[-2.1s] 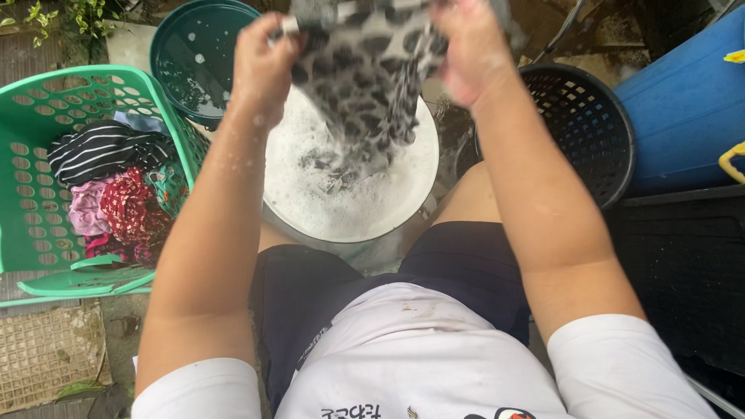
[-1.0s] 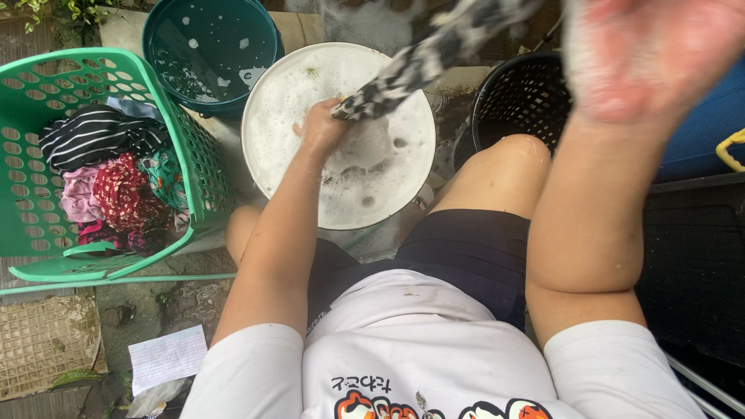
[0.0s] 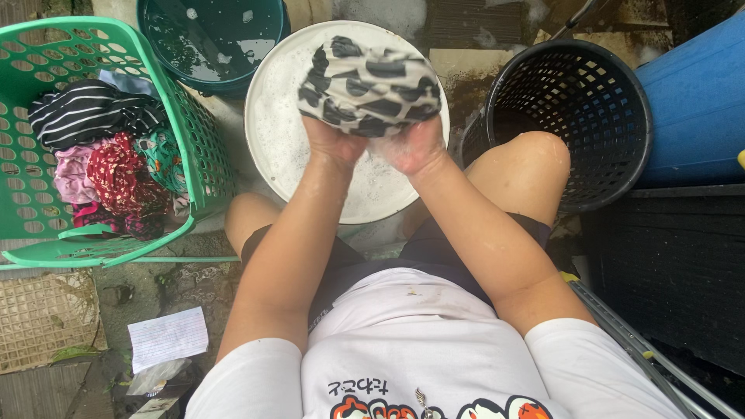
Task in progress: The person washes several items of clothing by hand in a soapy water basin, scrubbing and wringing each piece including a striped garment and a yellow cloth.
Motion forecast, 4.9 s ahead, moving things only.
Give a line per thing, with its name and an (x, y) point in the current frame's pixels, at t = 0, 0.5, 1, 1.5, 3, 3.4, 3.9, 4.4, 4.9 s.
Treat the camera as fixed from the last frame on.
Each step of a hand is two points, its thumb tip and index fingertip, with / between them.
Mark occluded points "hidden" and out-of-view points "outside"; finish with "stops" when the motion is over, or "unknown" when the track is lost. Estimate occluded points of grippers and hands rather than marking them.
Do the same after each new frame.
black and white spotted garment: (368, 88) (384, 131) (377, 123) (358, 174) (85, 171) stops
yellow cloth: hidden hidden hidden hidden hidden hidden hidden (359, 116) (380, 133)
orange, blue and white patterned garment: hidden hidden hidden hidden (370, 102) (375, 133) (401, 141) stops
left hand: (311, 75)/(343, 60) (379, 111)/(387, 103) (372, 114)/(383, 121) (367, 168)/(362, 172) (373, 105)/(393, 116) (368, 119)/(379, 132) (353, 171)/(334, 141) (352, 112)/(352, 101) (368, 99)/(377, 105)
right hand: (416, 73)/(374, 70) (415, 114)/(376, 120) (374, 147)/(379, 128) (353, 206)/(352, 191) (375, 134)/(378, 144) (367, 163)/(379, 167) (400, 114)/(429, 74) (367, 130)/(366, 138) (372, 112)/(381, 127)

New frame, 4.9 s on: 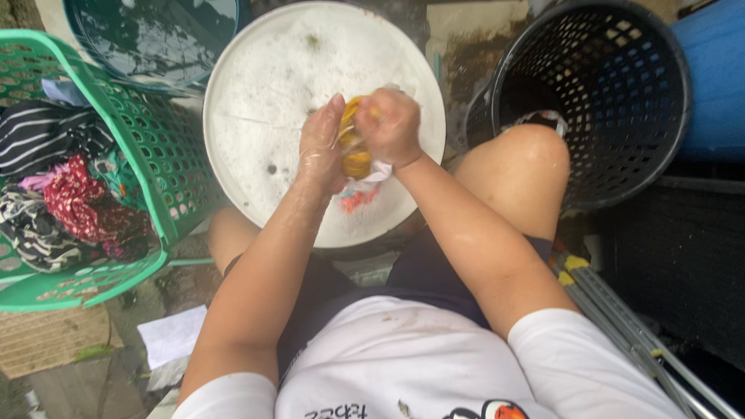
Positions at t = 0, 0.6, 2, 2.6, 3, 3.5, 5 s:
yellow cloth: (353, 140) (338, 116) (350, 145) (352, 132) (343, 115) (347, 118) (325, 127)
left hand: (335, 104)/(348, 107) (314, 148)/(296, 124) (320, 139)/(322, 143) (283, 126)/(288, 136) (253, 138)/(246, 132) (364, 150)/(356, 128) (295, 125)/(289, 99)
right hand: (341, 120)/(353, 133) (371, 97)/(390, 64) (354, 134)/(352, 131) (419, 59)/(431, 82) (460, 48)/(461, 70) (382, 91)/(382, 100) (346, 146)/(362, 137)

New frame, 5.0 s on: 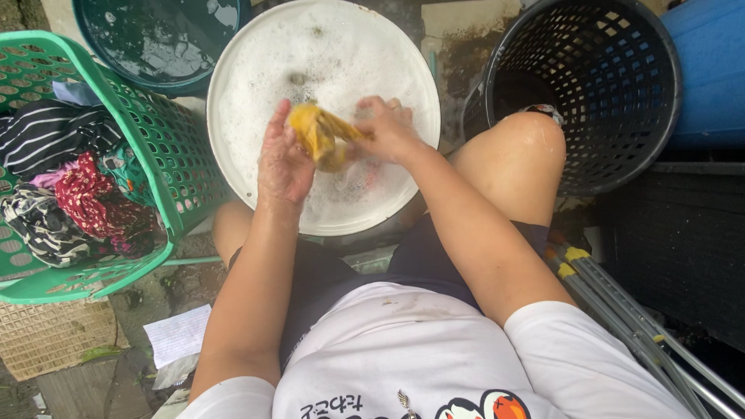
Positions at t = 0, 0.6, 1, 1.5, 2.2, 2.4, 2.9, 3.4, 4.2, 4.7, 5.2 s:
yellow cloth: (320, 132) (355, 154) (319, 121) (345, 138) (327, 133) (312, 176) (339, 127) (337, 117) (338, 123) (346, 134) (326, 132)
left hand: (289, 131)/(284, 105) (335, 123)/(349, 139) (295, 112)/(305, 99) (335, 122)/(355, 131) (269, 132)/(283, 120) (325, 123)/(340, 124) (291, 118)/(294, 136) (299, 152)/(286, 139) (331, 93)/(349, 106) (292, 118)/(314, 117) (354, 169)/(321, 121)
right hand: (342, 150)/(358, 141) (328, 134)/(342, 138) (325, 176)/(325, 121) (327, 125)/(333, 127) (352, 126)/(363, 119) (298, 195)/(313, 185) (367, 114)/(372, 94) (394, 119)/(389, 105) (313, 172)/(330, 176) (370, 87)/(395, 100) (335, 157)/(320, 133)

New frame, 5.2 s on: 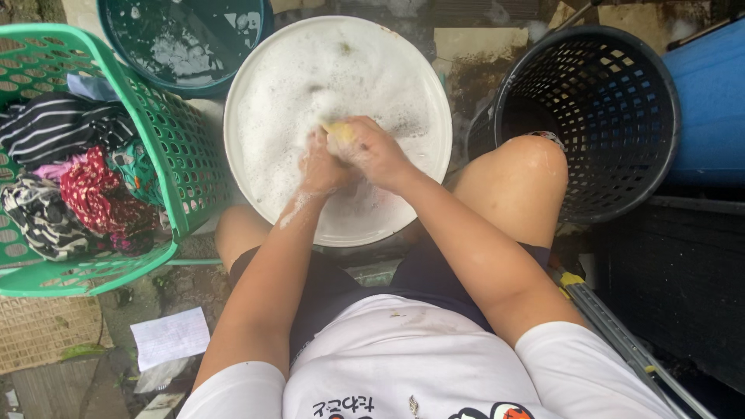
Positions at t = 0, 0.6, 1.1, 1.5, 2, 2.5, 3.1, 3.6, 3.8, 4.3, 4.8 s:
yellow cloth: (340, 133) (396, 144) (386, 145) (209, 152) (143, 170) stops
dark grey garment with white print: hidden hidden hidden hidden hidden (321, 161) (349, 114) (353, 109) (336, 116) (345, 136) (359, 120)
left hand: (363, 171)/(334, 121) (424, 184)/(407, 119) (394, 141)/(384, 139) (132, 185)/(166, 121) (334, 174)/(308, 137) (321, 141)/(323, 142) (327, 101)/(352, 97) (289, 120)/(290, 122) (304, 130)/(304, 124) (333, 124)/(351, 109) (350, 156)/(328, 134)
right hand: (348, 157)/(336, 133) (399, 107)/(368, 110) (397, 128)/(373, 132) (364, 138)/(344, 119) (379, 162)/(381, 117) (395, 112)/(400, 97) (323, 167)/(323, 138) (413, 73)/(425, 46) (357, 159)/(370, 138) (326, 162)/(337, 160) (420, 75)/(433, 59)

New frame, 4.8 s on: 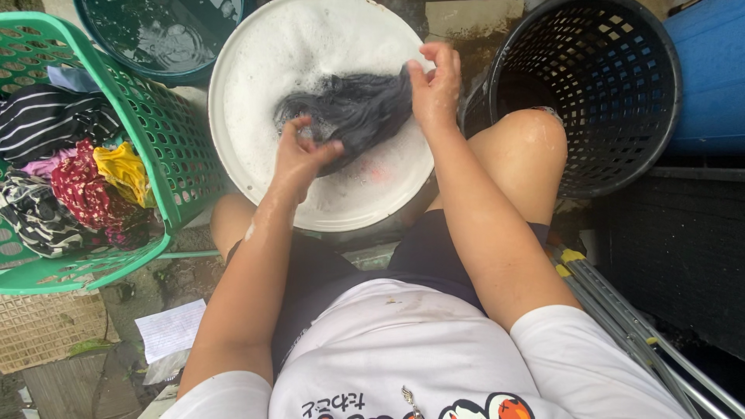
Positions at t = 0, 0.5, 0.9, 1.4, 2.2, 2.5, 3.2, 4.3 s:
dark grey garment with white print: (349, 114) (260, 73) (343, 122) (322, 95) (350, 114) (359, 120) (319, 76) (360, 91)
left hand: (341, 152)/(319, 130) (194, 92)/(223, 56) (320, 95)/(341, 95) (282, 117)/(275, 113) (349, 105)/(362, 102) (292, 122)/(300, 110) (308, 126)/(296, 148) (204, 104)/(199, 113)
right hand: (410, 66)/(423, 48) (359, 123)/(355, 105) (307, 153)/(316, 144) (414, 66)/(428, 36) (336, 148)/(358, 162) (449, 40)/(463, 69) (363, 127)/(378, 115) (433, 44)/(460, 20)

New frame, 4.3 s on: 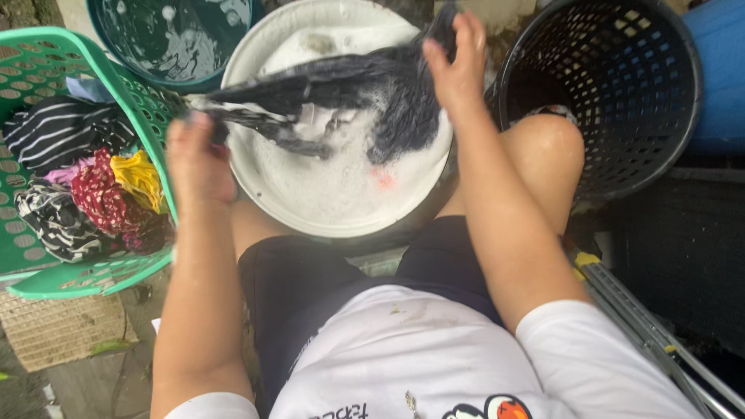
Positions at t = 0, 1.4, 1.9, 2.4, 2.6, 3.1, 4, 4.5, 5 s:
dark grey garment with white print: (355, 95) (323, 112) (325, 116) (341, 122) (330, 102) (337, 92) (345, 123) (351, 118) (348, 117)
left hand: (202, 114)/(197, 123) (354, 174)/(324, 117) (336, 193)/(326, 160) (346, 156)/(335, 130) (300, 109)/(314, 100) (336, 96)/(343, 86) (325, 117)/(338, 116) (291, 116)/(303, 120) (322, 143)/(327, 128)
right hand: (427, 46)/(453, 21) (359, 166)/(348, 118) (373, 164)/(360, 132) (371, 146)/(363, 130) (311, 96)/(307, 70) (326, 95)/(352, 60) (325, 161)/(328, 139) (406, 70)/(419, 54) (359, 153)/(367, 95)

